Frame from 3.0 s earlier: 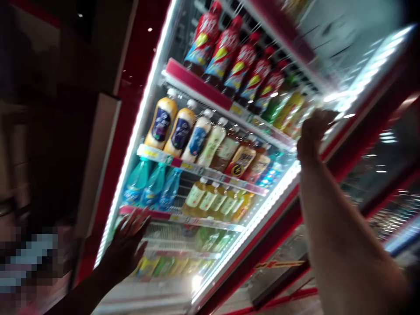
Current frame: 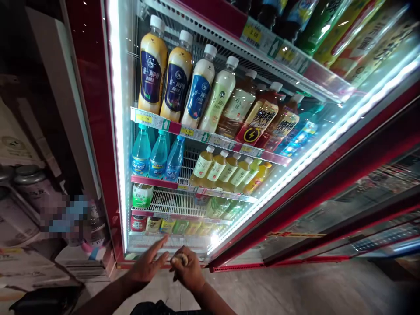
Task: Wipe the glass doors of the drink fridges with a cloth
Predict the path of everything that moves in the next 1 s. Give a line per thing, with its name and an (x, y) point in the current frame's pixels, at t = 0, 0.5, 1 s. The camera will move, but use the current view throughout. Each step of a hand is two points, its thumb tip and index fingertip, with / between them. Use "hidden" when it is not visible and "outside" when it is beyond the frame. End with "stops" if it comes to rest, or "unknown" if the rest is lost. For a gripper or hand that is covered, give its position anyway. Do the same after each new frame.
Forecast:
small crumpled cloth: (182, 259) (172, 263) (136, 274)
right hand: (172, 255)/(176, 259) (178, 263)/(169, 270) (138, 256)/(139, 270)

